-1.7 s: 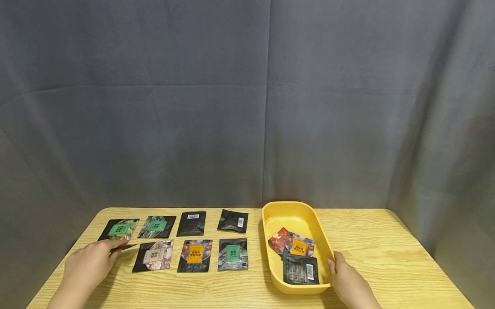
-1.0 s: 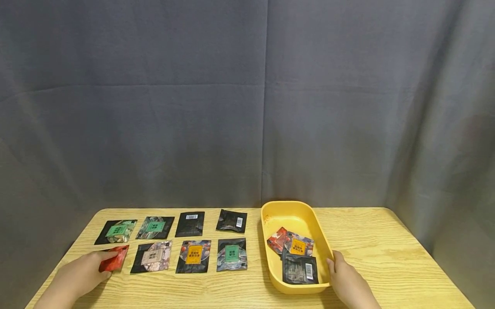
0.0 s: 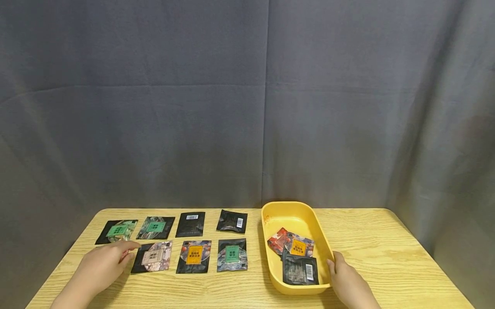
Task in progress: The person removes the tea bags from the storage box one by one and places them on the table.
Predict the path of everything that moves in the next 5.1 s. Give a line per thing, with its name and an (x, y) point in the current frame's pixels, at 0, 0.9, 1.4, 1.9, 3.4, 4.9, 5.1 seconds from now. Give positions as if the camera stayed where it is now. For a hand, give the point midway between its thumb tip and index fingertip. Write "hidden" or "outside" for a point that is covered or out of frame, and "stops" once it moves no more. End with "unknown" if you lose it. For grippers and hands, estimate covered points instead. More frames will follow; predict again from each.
left hand: (146, 246) (208, 243) (235, 246) (260, 247) (303, 258) (301, 263) (301, 262)

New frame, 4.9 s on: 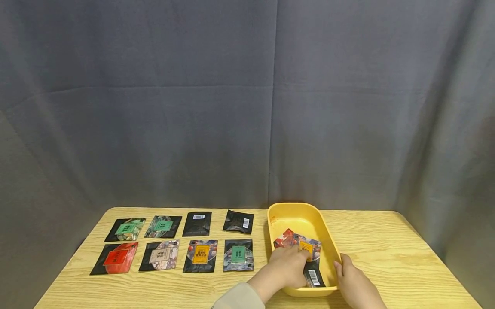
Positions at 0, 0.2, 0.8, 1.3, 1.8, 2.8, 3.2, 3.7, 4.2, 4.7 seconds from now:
red and black tea bag with barcode on back: (309, 274) (310, 273) (308, 270) (305, 256) (282, 239) (241, 251) (237, 267) (244, 289) (242, 293) (238, 290)
left hand: (308, 264) (307, 264) (311, 259) (307, 249) (286, 236) (247, 246) (245, 266) (251, 287) (251, 295) (262, 276)

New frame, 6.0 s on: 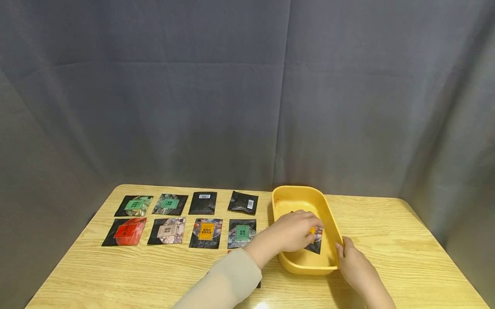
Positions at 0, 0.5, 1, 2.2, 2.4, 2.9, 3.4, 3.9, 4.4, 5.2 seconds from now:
dark tea bag with orange label: (309, 234) (309, 234) (308, 235) (310, 233) (312, 229) (314, 224) (313, 220) (286, 226) (254, 239) (213, 246)
left hand: (318, 229) (315, 228) (309, 234) (307, 226) (307, 223) (309, 219) (310, 217) (287, 223) (259, 234) (223, 241)

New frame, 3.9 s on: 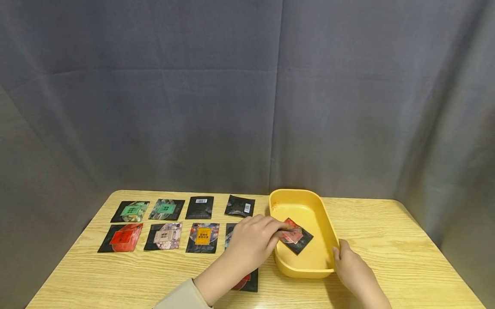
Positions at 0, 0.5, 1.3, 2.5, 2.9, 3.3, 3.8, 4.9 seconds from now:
dark tea bag with orange label: (282, 228) (251, 242) (210, 250) (201, 271) stops
left hand: (283, 226) (255, 238) (219, 245) (208, 276) (210, 272) (224, 259) (250, 248) (296, 235)

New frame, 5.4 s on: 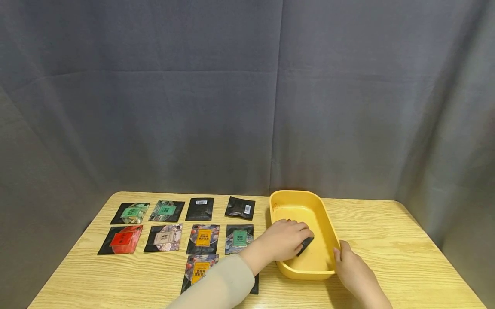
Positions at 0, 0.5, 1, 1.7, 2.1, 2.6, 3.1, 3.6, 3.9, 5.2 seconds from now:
red and black tea bag: (295, 238) (296, 237) (298, 237) (297, 233) (298, 232) (298, 231) (295, 230) (278, 233) (254, 239) (160, 268)
left hand: (305, 236) (303, 238) (301, 240) (298, 235) (303, 230) (304, 230) (298, 225) (283, 229) (261, 234) (170, 267)

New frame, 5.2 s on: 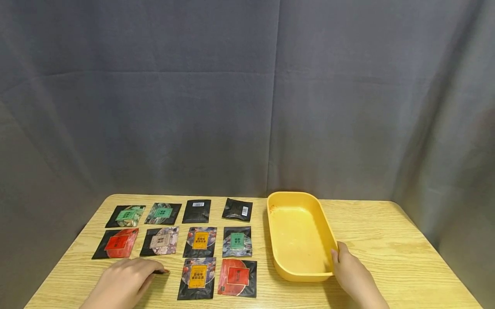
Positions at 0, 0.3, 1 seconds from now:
red and black tea bag: (156, 271) (154, 280) (154, 283)
left hand: (166, 271) (168, 281) (175, 286)

